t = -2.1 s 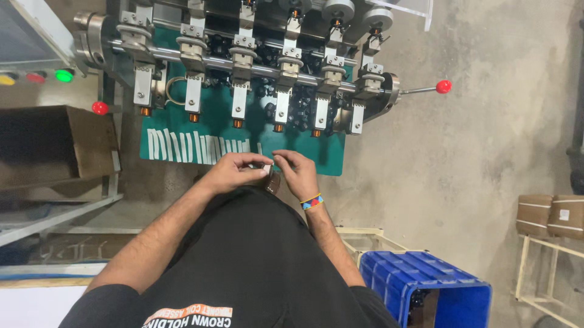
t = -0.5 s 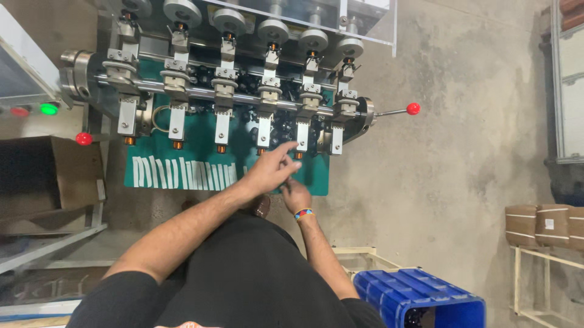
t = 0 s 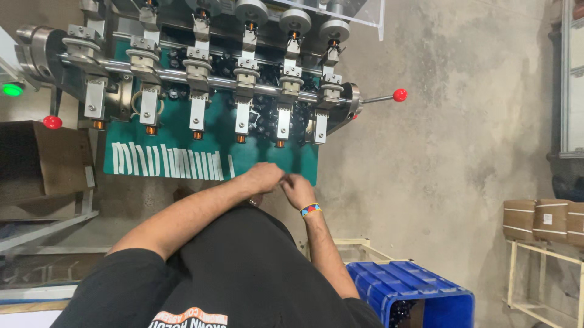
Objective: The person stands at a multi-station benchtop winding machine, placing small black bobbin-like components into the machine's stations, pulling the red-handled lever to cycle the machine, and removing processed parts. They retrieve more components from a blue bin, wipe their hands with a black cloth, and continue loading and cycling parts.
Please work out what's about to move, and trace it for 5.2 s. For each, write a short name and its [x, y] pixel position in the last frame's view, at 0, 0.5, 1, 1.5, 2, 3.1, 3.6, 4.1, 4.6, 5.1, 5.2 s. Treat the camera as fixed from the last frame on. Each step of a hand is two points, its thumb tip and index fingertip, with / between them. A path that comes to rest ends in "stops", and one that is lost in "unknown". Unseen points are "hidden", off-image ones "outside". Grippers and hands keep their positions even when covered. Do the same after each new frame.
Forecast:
black bobbin with copper coil: [280, 143] [249, 159] [214, 177] [216, 161] [244, 175] [168, 155] [177, 176] [200, 171] [221, 174] [201, 182] [201, 187]
white tape strip: [231, 166] [231, 166] [231, 166] [231, 166] [231, 166] [231, 166] [225, 161] [209, 192] [221, 175] [201, 181] [201, 186]
left hand: [277, 184]/[281, 181] [227, 188]/[231, 180] [210, 184]/[215, 169] [221, 171]/[218, 157] [240, 185]/[243, 168] [175, 163]/[167, 153] [183, 187]/[175, 173] [206, 182]/[199, 159] [219, 187]/[223, 172] [200, 189]/[209, 174] [202, 196]/[211, 182]
right hand: [278, 178]/[282, 177] [274, 149]/[265, 156] [234, 166]/[227, 198] [244, 164]/[226, 169] [253, 167]/[252, 170] [224, 179]/[232, 166] [225, 153]/[224, 146] [216, 186]/[216, 180] [229, 186]/[235, 166] [213, 185]/[213, 183] [211, 187]/[209, 183]

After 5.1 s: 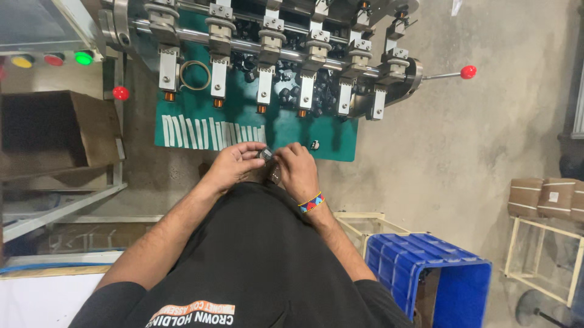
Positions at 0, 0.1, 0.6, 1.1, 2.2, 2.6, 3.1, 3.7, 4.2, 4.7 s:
black bobbin with copper coil: [266, 155] [265, 160] [274, 149] [306, 158] [320, 143] stops
black bobbin with copper coil: [302, 113] [302, 113] [302, 113] [302, 113] [282, 137] [269, 131] [299, 140] [258, 135] [241, 155] [277, 144]
white tape strip: [263, 134] [263, 134] [263, 134] [263, 134] [263, 134] [263, 134] [263, 134] [263, 134] [262, 140] [284, 162]
left hand: [260, 161]/[265, 147] [260, 168]/[267, 155] [266, 158]/[269, 131] [295, 156]/[295, 130] [268, 158]/[274, 145] [266, 141]/[266, 124] [290, 148]/[292, 133] [259, 144]/[247, 131] [245, 165]/[236, 147] [272, 158]/[279, 133]
right hand: [277, 157]/[277, 155] [275, 159]/[274, 156] [288, 150]/[287, 143] [299, 164]/[303, 151] [289, 130]/[281, 147] [281, 144]/[271, 162] [305, 144]/[299, 154] [270, 147]/[271, 132] [258, 126]/[258, 123] [277, 148]/[280, 138]

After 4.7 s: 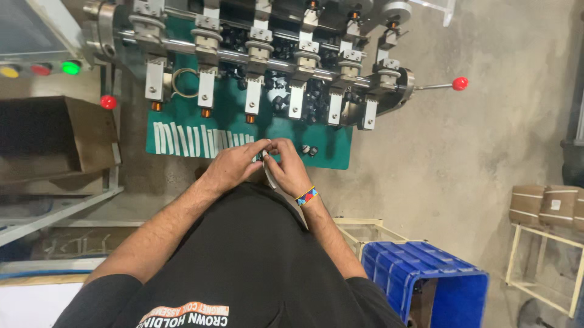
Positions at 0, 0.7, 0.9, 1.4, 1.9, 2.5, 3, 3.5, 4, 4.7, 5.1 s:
black bobbin with copper coil: [264, 154] [276, 150] [283, 156] [256, 148] [268, 155] [281, 148] [295, 170] [309, 139] stops
black bobbin with copper coil: [250, 118] [250, 118] [250, 118] [250, 118] [250, 118] [250, 118] [250, 118] [250, 118] [225, 144] [272, 141] [289, 156]
white tape strip: [269, 173] [304, 150] [290, 147] [258, 157] [256, 160] [285, 152] hidden hidden hidden hidden hidden
left hand: [260, 167]/[267, 142] [275, 158]/[278, 134] [275, 168]/[284, 149] [256, 157]/[255, 140] [260, 159]/[271, 150] [273, 156]/[278, 126] [280, 158]/[276, 141] [280, 126]/[281, 123] [232, 152]/[235, 139] [273, 148]/[272, 132] [282, 163]/[284, 149]
right hand: [265, 157]/[268, 147] [298, 158]/[293, 167] [289, 156]/[286, 165] [269, 168]/[267, 174] [275, 153]/[274, 150] [287, 159]/[287, 143] [292, 173]/[296, 164] [289, 144]/[295, 132] [254, 117]/[246, 130] [286, 154]/[276, 170] [299, 142]/[296, 148]

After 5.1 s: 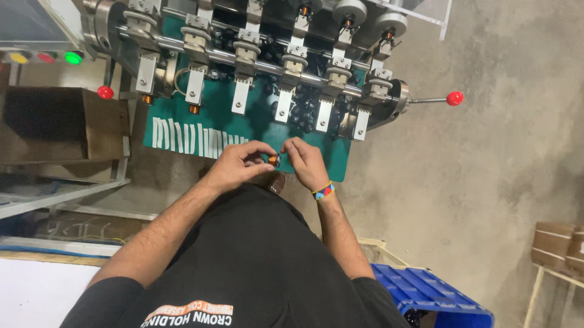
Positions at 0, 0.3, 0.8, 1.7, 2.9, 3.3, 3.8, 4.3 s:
black bobbin with copper coil: [274, 159] [264, 147] [203, 151] [238, 159] [232, 157] [233, 163] [267, 168] [301, 155]
white tape strip: [243, 147] [243, 147] [243, 147] [247, 177] [231, 159] [233, 164] hidden hidden
left hand: [267, 167]/[270, 153] [263, 154]/[258, 141] [207, 159]/[200, 149] [240, 168]/[242, 141] [229, 164]/[238, 144] [233, 174]/[240, 139] [261, 160]/[254, 141] [227, 117]/[229, 114]
right hand: [286, 147]/[283, 153] [250, 172]/[248, 184] [244, 139]/[246, 126] [246, 167]/[248, 158] [250, 153]/[251, 147] [248, 161]/[251, 158] [265, 172]/[268, 165] [276, 158]/[278, 150]

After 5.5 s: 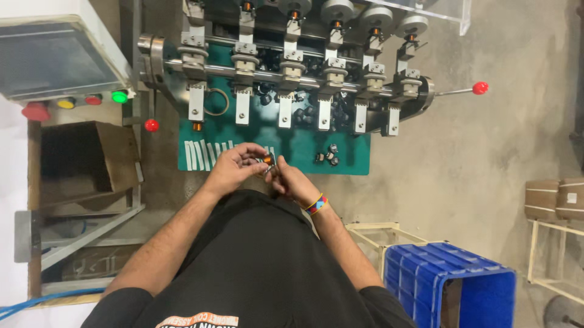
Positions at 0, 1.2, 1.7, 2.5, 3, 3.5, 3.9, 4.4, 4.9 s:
black bobbin with copper coil: [269, 160] [248, 164] [246, 167] [283, 156] [295, 162] [286, 160] [286, 163] [294, 165] [302, 173]
white tape strip: [272, 151] [272, 151] [272, 161] [294, 163] [306, 159] [285, 157] [283, 162] [299, 165] [312, 172]
left hand: [263, 166]/[266, 153] [251, 171]/[241, 162] [249, 174]/[241, 164] [284, 165]/[283, 150] [291, 167]/[296, 158] [278, 166]/[282, 139] [277, 170]/[285, 147] [289, 172]/[295, 150] [302, 180]/[301, 149]
right hand: [280, 158]/[273, 182] [273, 156]/[274, 143] [269, 156]/[268, 154] [293, 178]/[290, 180] [306, 159]/[306, 156] [289, 171]/[290, 153] [287, 168]/[288, 157] [300, 157]/[301, 157] [307, 175]/[307, 166]

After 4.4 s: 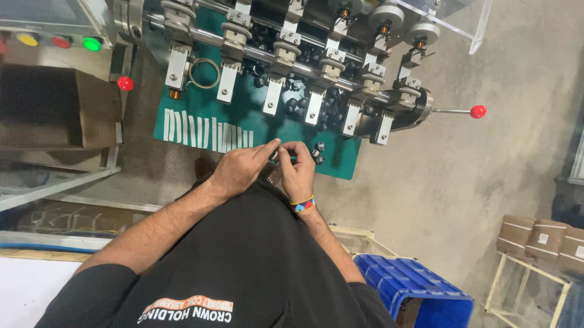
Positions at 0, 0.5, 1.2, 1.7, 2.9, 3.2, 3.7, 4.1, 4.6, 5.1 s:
black bobbin with copper coil: [276, 155] [283, 164] [312, 146] stops
black bobbin with copper coil: [174, 94] [174, 94] [174, 94] [174, 130] [298, 159] [290, 143] [216, 139] [207, 146] [270, 154] [298, 157]
white tape strip: [275, 156] [285, 164] hidden hidden hidden hidden hidden hidden hidden hidden
white tape strip: [251, 138] [251, 138] [251, 138] [251, 138] [251, 138] [251, 138] [251, 138] [249, 145] [272, 169] [295, 156]
left hand: [266, 161]/[276, 140] [281, 172]/[285, 139] [212, 107]/[214, 105] [187, 131]/[187, 123] [285, 164]/[292, 147] [285, 150]/[281, 136] [219, 149]/[210, 137] [211, 157]/[205, 144] [265, 163]/[275, 144] [291, 159]/[294, 150]
right hand: [282, 148]/[282, 148] [286, 168]/[288, 158] [269, 147]/[273, 139] [176, 84]/[171, 96] [308, 146]/[304, 151] [281, 165]/[276, 178] [253, 139]/[256, 125] [243, 131]/[245, 129] [274, 153]/[277, 141] [305, 166]/[307, 165]

